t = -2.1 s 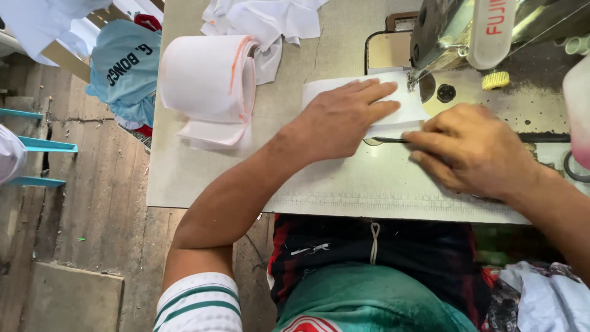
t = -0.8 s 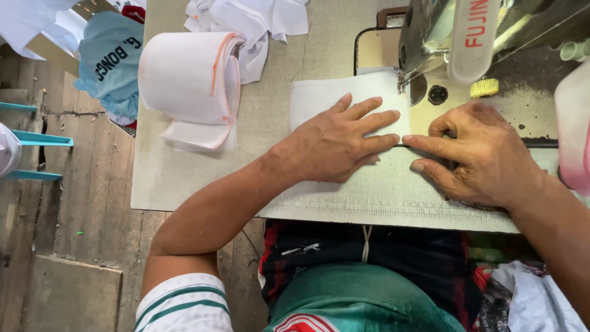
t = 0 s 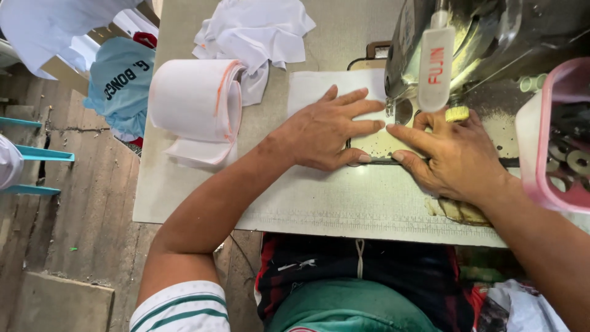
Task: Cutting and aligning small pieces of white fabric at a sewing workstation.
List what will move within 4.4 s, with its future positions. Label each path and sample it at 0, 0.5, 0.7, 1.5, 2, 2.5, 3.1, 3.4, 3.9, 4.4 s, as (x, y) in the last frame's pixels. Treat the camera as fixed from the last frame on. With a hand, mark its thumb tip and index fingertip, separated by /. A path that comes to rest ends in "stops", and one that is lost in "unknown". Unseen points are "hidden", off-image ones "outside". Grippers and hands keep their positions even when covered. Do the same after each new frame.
white rectangular fabric piece: (339, 103) (338, 94) (338, 91) (356, 155) (357, 155) (361, 158) (365, 161) (365, 159) (363, 152) (364, 152)
left hand: (368, 162)/(381, 128) (370, 149)/(384, 116) (369, 148)/(385, 112) (369, 143)/(364, 132) (361, 142)/(374, 122) (365, 153)/(378, 124) (369, 160)/(384, 132) (369, 157)/(383, 130) (372, 167)/(383, 126) (368, 179)/(383, 145)
right hand: (397, 156)/(393, 125) (407, 166)/(404, 151) (411, 193)/(406, 178) (404, 221)/(391, 211) (393, 185)/(384, 173) (389, 191)/(384, 167) (399, 195)/(394, 159) (402, 192)/(392, 157) (395, 213)/(397, 181) (393, 219)/(409, 196)

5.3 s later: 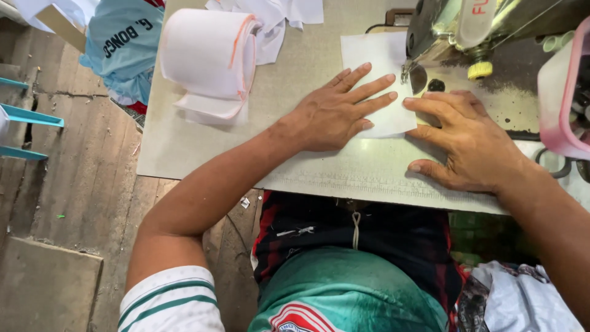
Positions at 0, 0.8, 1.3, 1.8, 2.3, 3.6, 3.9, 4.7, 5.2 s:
white rectangular fabric piece: (379, 85) (378, 83) (378, 83) (379, 82) (378, 82) (378, 57) (378, 41) (376, 33) (375, 34)
left hand: (371, 125)/(395, 94) (365, 147)/(390, 93) (346, 120)/(382, 117) (387, 119)/(382, 116) (378, 122)/(398, 108) (357, 144)/(393, 103) (359, 126)/(393, 86) (363, 117)/(395, 75) (365, 101)/(386, 64)
right hand: (410, 169)/(410, 134) (405, 167)/(398, 115) (410, 161)/(406, 125) (410, 164)/(413, 129) (416, 164)/(413, 128) (412, 146)/(404, 104) (409, 130)/(406, 88) (419, 124)/(414, 105) (420, 122)/(414, 105)

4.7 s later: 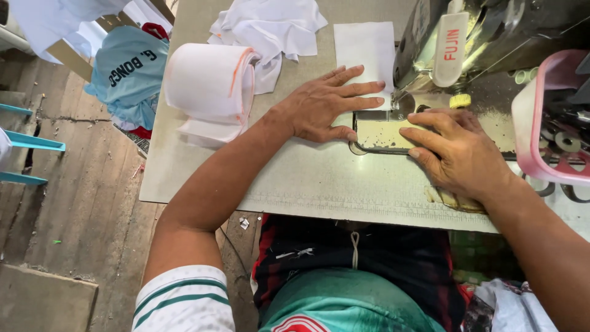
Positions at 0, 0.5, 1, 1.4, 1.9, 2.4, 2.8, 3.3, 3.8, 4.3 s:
white rectangular fabric piece: (364, 67) (363, 67) (350, 126) (350, 128) (348, 126) (348, 116) (345, 112) (346, 115) (345, 107) (344, 88)
left hand: (356, 143)/(384, 103) (357, 128)/(376, 94) (374, 134)/(369, 130) (366, 139)/(381, 135) (358, 141)/(383, 134) (354, 131)/(384, 124) (346, 125)/(382, 118) (356, 148)/(384, 134) (369, 162)/(385, 129) (375, 144)/(386, 110)
right hand: (409, 148)/(403, 130) (410, 146)/(403, 131) (414, 145)/(408, 134) (398, 179)/(392, 154) (398, 176)/(391, 152) (398, 169)/(391, 143) (418, 176)/(409, 145) (394, 177)/(389, 138) (396, 168)/(391, 130) (400, 156)/(398, 120)

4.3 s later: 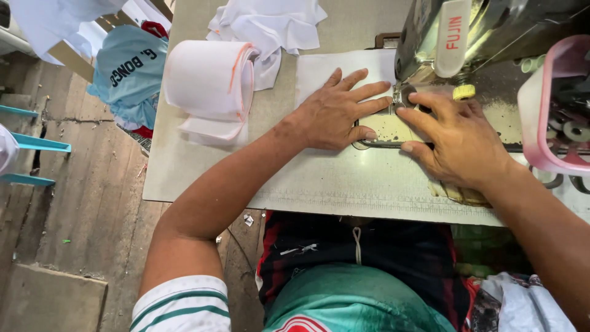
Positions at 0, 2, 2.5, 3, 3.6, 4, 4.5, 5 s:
white rectangular fabric piece: (346, 82) (338, 80) (330, 63) (301, 102) (325, 174) (331, 186) (333, 183) (325, 187)
large dark metal scissors: (562, 180) (562, 180) (562, 180) (562, 180) (550, 147) (566, 182) (423, 208) (404, 201)
left hand: (378, 139)/(389, 103) (374, 50)/(364, 46) (345, 28)/(339, 24) (319, 57)/(310, 56) (311, 142)/(310, 119) (310, 156)/(313, 136) (313, 156)/(318, 144) (311, 155)/(316, 145)

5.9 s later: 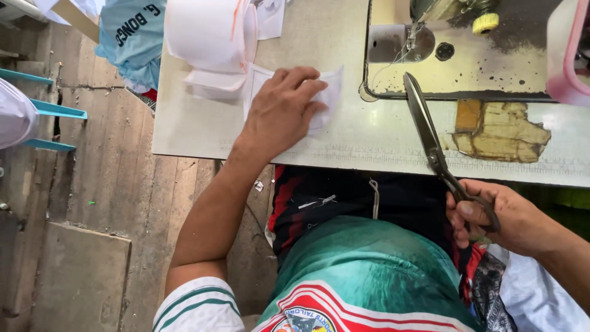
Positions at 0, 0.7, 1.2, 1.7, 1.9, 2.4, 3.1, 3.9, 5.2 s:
white rectangular fabric piece: (293, 100) (307, 124) (302, 161) (309, 121) (304, 112) (309, 135) (318, 146) (315, 145) (314, 141)
large dark metal scissors: (439, 161) (439, 183) (436, 187) (441, 193) (443, 203) (419, 198) (414, 193) (411, 194) (398, 177)
left hand: (325, 108)/(327, 87) (354, 142)/(352, 108) (299, 186)/(350, 167) (327, 105)/(338, 79) (328, 117)/(337, 100) (338, 142)/(335, 112) (345, 156)/(345, 125) (343, 156)/(344, 127) (341, 158)/(343, 129)
right hand: (460, 210)/(452, 209) (467, 228)/(460, 235) (465, 237)/(457, 238) (468, 247)/(457, 246) (479, 246)/(463, 255) (478, 223)/(440, 237) (441, 245)/(438, 243) (440, 249)/(436, 249) (424, 229)/(431, 235)

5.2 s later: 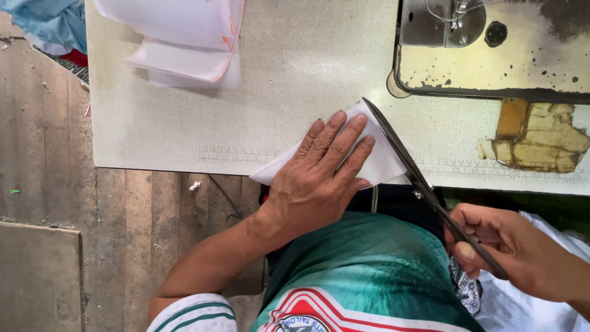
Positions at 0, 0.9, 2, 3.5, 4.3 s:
white rectangular fabric piece: (334, 155) (331, 155) (328, 129) (338, 148) (339, 156)
large dark metal scissors: (424, 189) (424, 184) (457, 230) (437, 206) (424, 196)
left hand: (372, 180)/(372, 139) (370, 181)/(368, 141) (348, 146)/(357, 112) (371, 185)/(366, 133) (374, 199)/(369, 144)
right hand: (449, 245)/(454, 250) (447, 239)/(458, 248) (509, 278)/(479, 280) (458, 264)/(464, 268) (445, 257)/(457, 263)

